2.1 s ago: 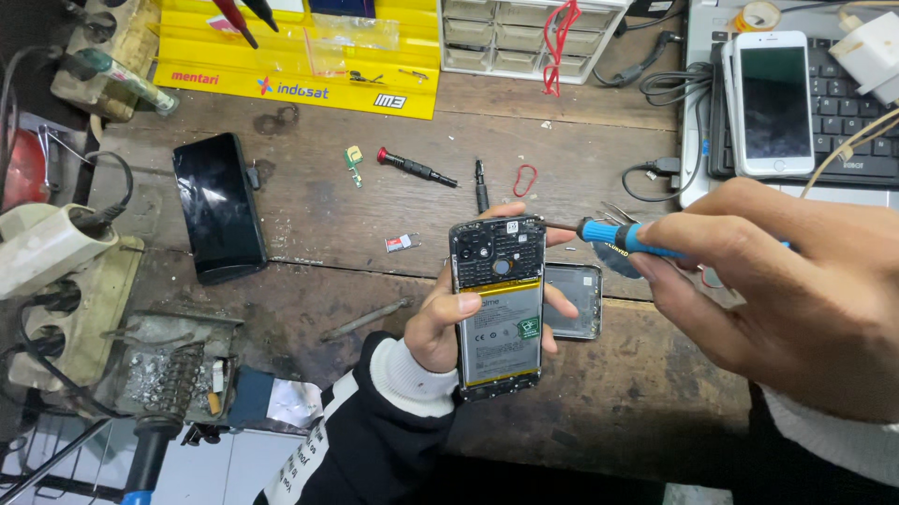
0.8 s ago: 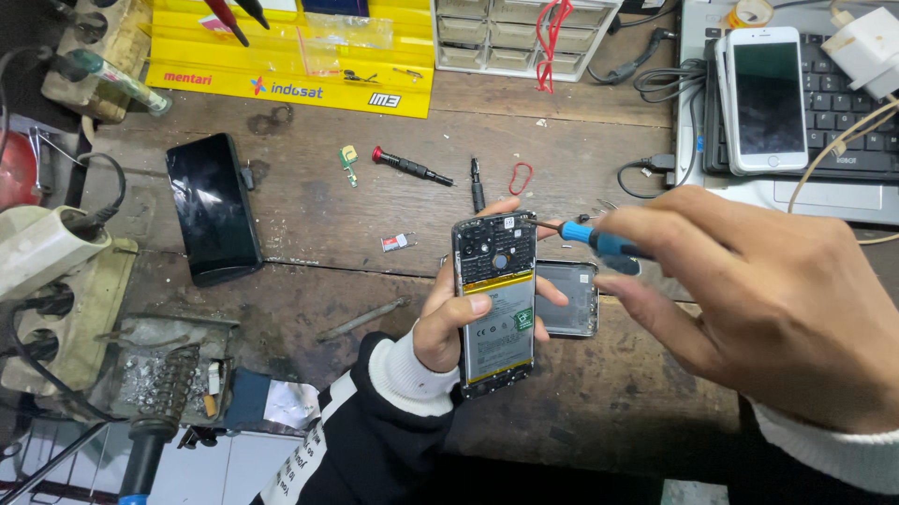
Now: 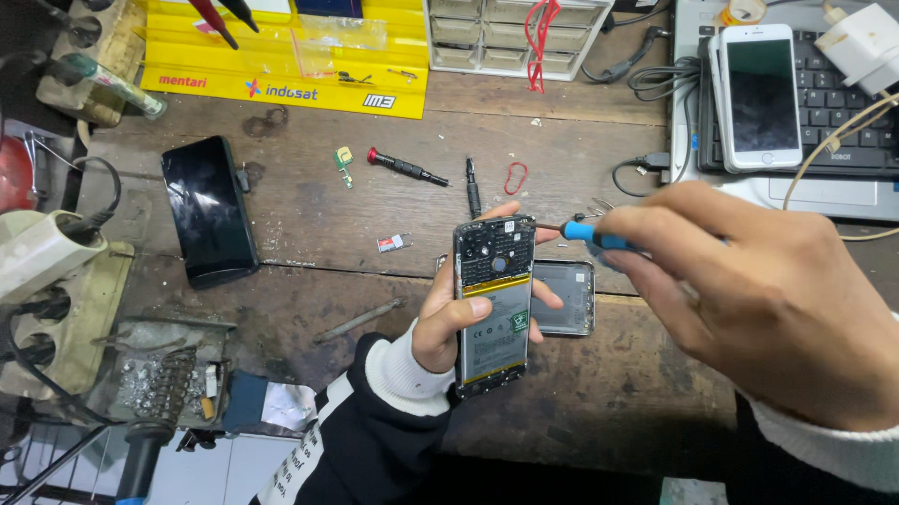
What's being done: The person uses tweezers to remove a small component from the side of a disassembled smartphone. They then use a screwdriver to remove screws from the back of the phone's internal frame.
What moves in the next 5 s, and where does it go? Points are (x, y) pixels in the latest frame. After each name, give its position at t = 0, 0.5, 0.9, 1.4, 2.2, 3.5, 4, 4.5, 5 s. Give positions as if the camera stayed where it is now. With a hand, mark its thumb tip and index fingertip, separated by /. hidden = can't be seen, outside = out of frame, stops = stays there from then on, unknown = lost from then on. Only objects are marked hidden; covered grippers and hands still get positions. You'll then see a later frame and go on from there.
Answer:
blue-handled screwdriver: (607, 238) (605, 236) (602, 238) (608, 251) (588, 245) (595, 245) (597, 248) (600, 243) (587, 247)
right hand: (618, 258)/(605, 228) (610, 258)/(596, 223) (618, 254)/(593, 226) (610, 269)/(599, 244) (594, 271)/(579, 226) (594, 267)/(576, 226) (582, 274)/(583, 230) (593, 255)/(598, 237) (582, 260)/(580, 235)

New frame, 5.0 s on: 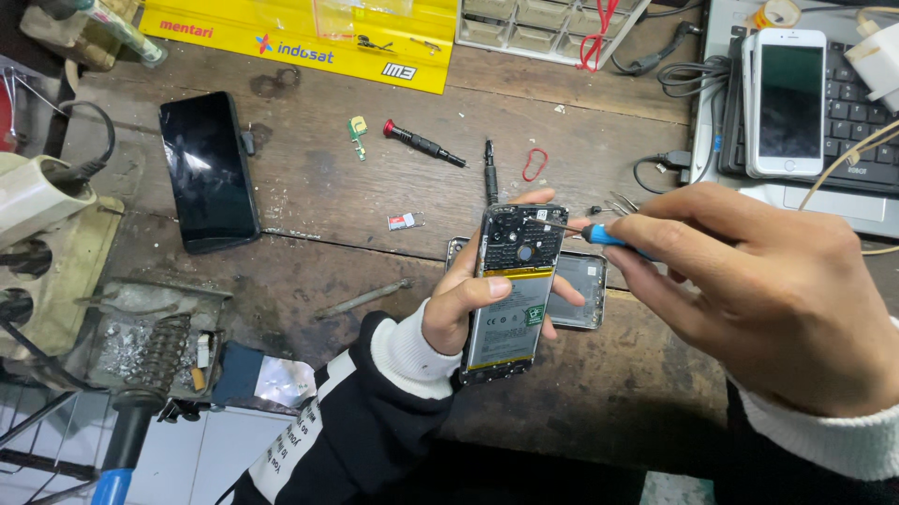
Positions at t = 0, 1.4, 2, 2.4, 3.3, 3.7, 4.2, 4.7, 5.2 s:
blue-handled screwdriver: (622, 241) (629, 248) (629, 246) (629, 247) (625, 256) (617, 251) stops
left hand: (510, 286)/(547, 195) (531, 299)/(550, 201) (528, 296)/(548, 200) (529, 295)/(547, 202) (514, 288)/(541, 191) (518, 287)/(541, 193) (524, 291)/(541, 195) stops
right hand: (616, 254)/(617, 229) (601, 256)/(633, 236) (602, 245)/(627, 227) (608, 248)/(624, 226) (610, 261)/(617, 240) (599, 246)/(606, 246) (592, 257)/(635, 270) (576, 263)/(626, 273) (590, 252)/(621, 250)

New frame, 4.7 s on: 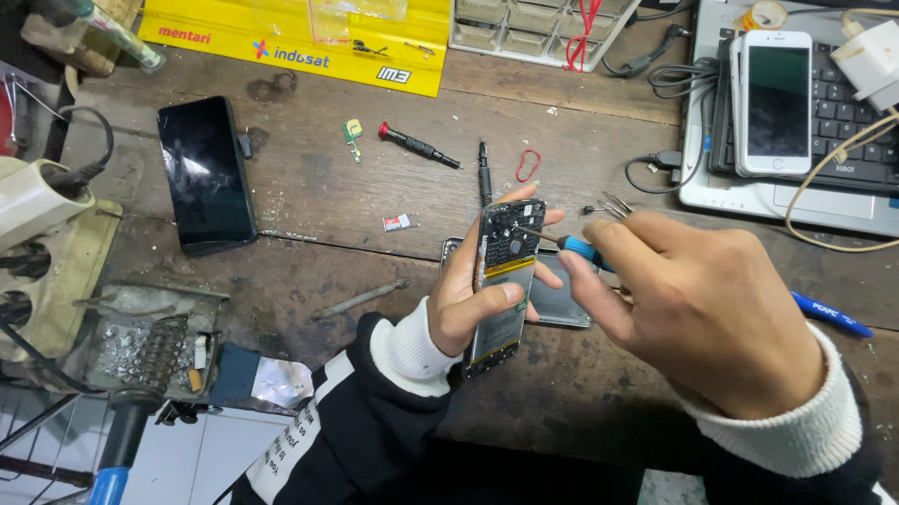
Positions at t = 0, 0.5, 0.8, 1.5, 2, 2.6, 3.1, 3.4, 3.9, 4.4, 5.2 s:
disassembled smartphone with exposed battery: (506, 286) (506, 287) (505, 286) (505, 286) (499, 286) (496, 285) (497, 280) (503, 287) (510, 294) (516, 304) (513, 305)
blue-handled screwdriver: (597, 254) (603, 252) (604, 251) (603, 252) (625, 252) (622, 266) (605, 268) (606, 268) (614, 268) (612, 278) (612, 277)
left hand: (523, 290)/(528, 190) (519, 287)/(530, 193) (518, 285)/(529, 191) (515, 285)/(526, 191) (494, 282)/(525, 183) (485, 281)/(520, 177) (496, 278)/(516, 180) (513, 292)/(520, 191) (531, 309)/(528, 198) (539, 320)/(538, 212) (541, 315)/(536, 210)
right hand: (568, 259)/(617, 268) (582, 249)/(612, 247) (577, 255)/(603, 241) (572, 258)/(594, 235) (597, 256)/(613, 240) (600, 271)/(624, 261) (571, 272)/(601, 264) (581, 271)/(630, 285) (590, 282)/(599, 263) (598, 285)/(602, 276) (592, 279)/(595, 271)

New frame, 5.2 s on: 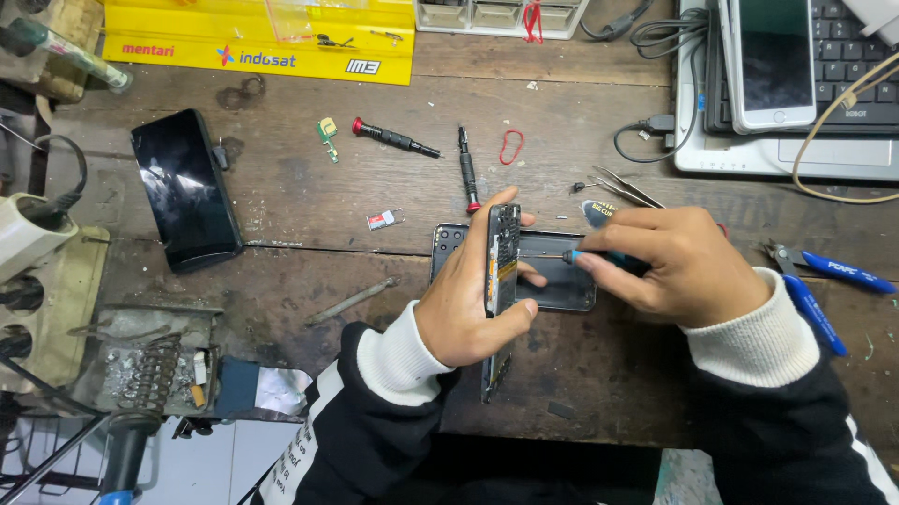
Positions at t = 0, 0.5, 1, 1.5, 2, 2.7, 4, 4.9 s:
disassembled smartphone with exposed battery: (500, 297) (500, 296) (480, 321) (485, 340) (469, 281) (481, 290) (493, 287) (495, 287)
blue-handled screwdriver: (603, 258) (605, 256) (631, 246) (617, 258) (635, 240) (609, 251) (598, 259) (601, 257)
left hand: (530, 306)/(515, 196) (526, 304)/(514, 195) (516, 332)/(509, 198) (520, 361)/(549, 245) (491, 286)/(472, 165) (508, 297)/(496, 176) (514, 298)/(514, 183) (516, 298)/(513, 180)
right hand: (582, 262)/(585, 254) (579, 269)/(587, 251) (600, 257)/(613, 242) (593, 272)/(599, 255) (610, 249)/(624, 233) (591, 259)/(593, 244) (571, 267)/(587, 238) (575, 260)/(585, 243)

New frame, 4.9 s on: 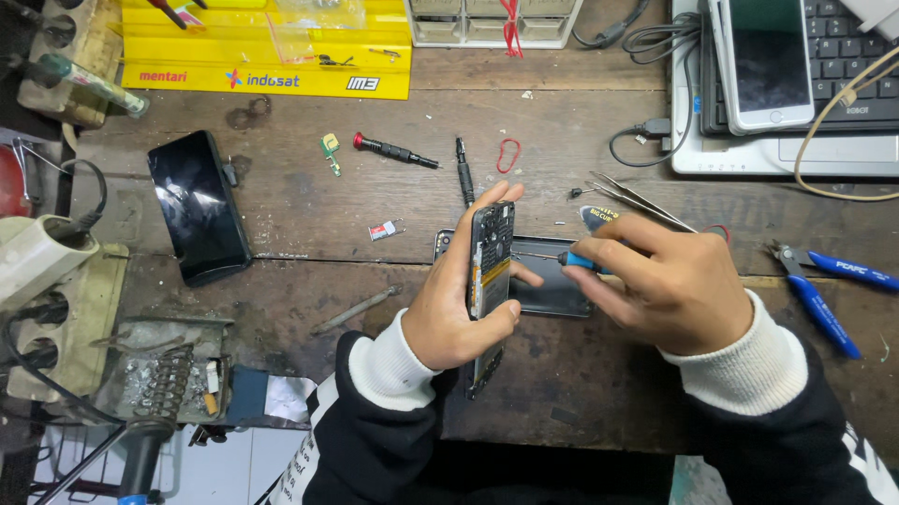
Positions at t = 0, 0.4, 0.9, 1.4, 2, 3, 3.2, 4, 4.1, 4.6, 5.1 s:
disassembled smartphone with exposed battery: (490, 295) (488, 294) (494, 342) (482, 317) (488, 310) (487, 312) (489, 311) (494, 310) (493, 310) (488, 313) (486, 346)
blue-handled screwdriver: (597, 262) (597, 264) (620, 248) (646, 230) (588, 288) (588, 292) (590, 292) (592, 294) (590, 293) (611, 275) (615, 268)
left hand: (511, 305)/(506, 190) (513, 304)/(504, 193) (527, 364)/(524, 215) (517, 331)/(500, 195) (520, 324)/(519, 212) (532, 316)/(520, 210) (535, 315)/(520, 209) (532, 310)/(522, 209) (531, 312)/(520, 209) (530, 322)/(511, 201) (524, 365)/(543, 242)
right hand: (572, 266)/(580, 250) (575, 265)/(581, 253) (591, 256)/(600, 236) (627, 225)/(629, 213) (576, 297)/(566, 277) (559, 307)/(571, 269) (557, 308)/(568, 261) (566, 310)/(579, 275) (565, 304)/(578, 276) (581, 283)/(603, 262) (590, 274)/(601, 256)

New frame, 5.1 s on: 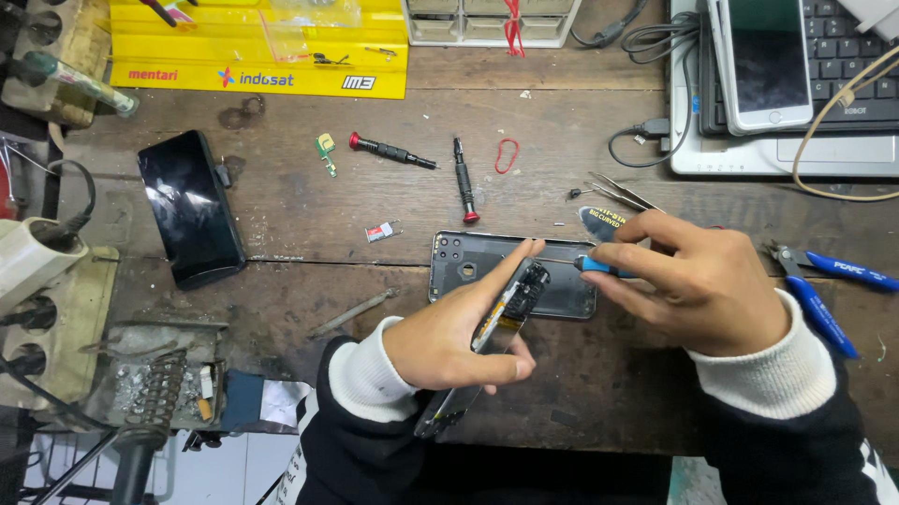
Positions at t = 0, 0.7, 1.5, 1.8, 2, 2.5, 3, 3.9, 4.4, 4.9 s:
disassembled smartphone with exposed battery: (485, 348) (485, 330) (487, 329) (485, 329) (490, 329) (489, 329) (492, 328) (476, 358) (475, 344) (479, 339)
blue-handled screwdriver: (614, 268) (606, 284) (605, 287) (604, 286) (605, 281) (603, 283) (605, 282) (613, 261) (641, 257) (608, 274)
left hand: (523, 367)/(541, 241) (529, 348)/(534, 235) (544, 346)/(533, 234) (546, 347)/(532, 234) (548, 346)/(533, 237) (547, 345)/(530, 231) (550, 343)/(534, 230) (523, 394)/(519, 232) (526, 362)/(534, 242) (536, 359)/(537, 252)
right hand: (589, 274)/(600, 256) (593, 286)/(586, 271) (582, 293)/(589, 278) (577, 288)/(583, 277) (584, 287)/(589, 271) (566, 299)/(587, 255) (578, 287)/(589, 262) (587, 267)/(595, 250) (617, 256)/(621, 245) (590, 277)/(587, 262)

